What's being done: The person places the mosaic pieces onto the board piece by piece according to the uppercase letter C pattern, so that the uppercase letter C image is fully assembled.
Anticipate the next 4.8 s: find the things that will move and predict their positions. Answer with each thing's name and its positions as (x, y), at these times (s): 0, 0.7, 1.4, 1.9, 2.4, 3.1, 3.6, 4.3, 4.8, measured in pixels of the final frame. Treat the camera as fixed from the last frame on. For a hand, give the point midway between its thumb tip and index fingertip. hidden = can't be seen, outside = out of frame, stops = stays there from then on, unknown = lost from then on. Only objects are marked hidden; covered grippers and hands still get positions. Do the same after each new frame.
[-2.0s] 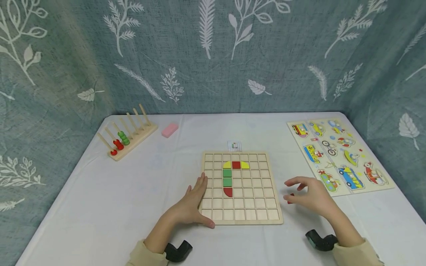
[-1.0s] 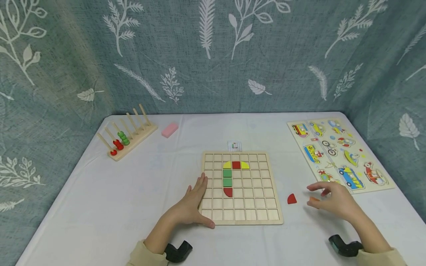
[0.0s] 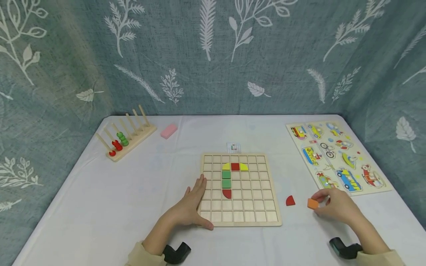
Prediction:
orange square mosaic piece: (313, 204) (291, 197) (268, 196) (257, 195) (249, 194) (240, 193) stops
right hand: (301, 203) (280, 198) (259, 196) (249, 195) (241, 193) (231, 192) (229, 192) (229, 192) (233, 190)

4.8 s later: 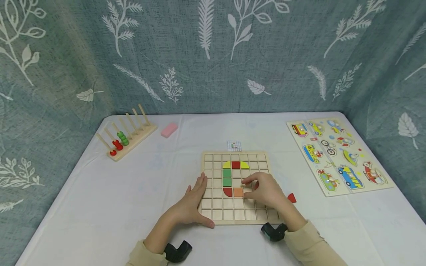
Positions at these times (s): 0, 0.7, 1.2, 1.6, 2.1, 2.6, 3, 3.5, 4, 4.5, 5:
red quarter-circle mosaic piece: (292, 198) (292, 198) (292, 198) (292, 198) (292, 198) (292, 198) (291, 198) (292, 197) (292, 194) (287, 192) (279, 190)
right hand: (233, 188) (249, 186) (262, 188) (271, 193) (280, 197) (281, 197) (281, 197) (281, 197) (280, 194) (273, 192) (266, 190)

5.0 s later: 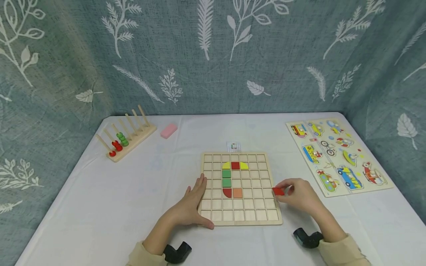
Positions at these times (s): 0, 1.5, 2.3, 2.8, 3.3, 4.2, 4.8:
red quarter-circle mosaic piece: (279, 191) (255, 191) (250, 191) (249, 190) stops
right hand: (265, 191) (243, 192) (241, 190) stops

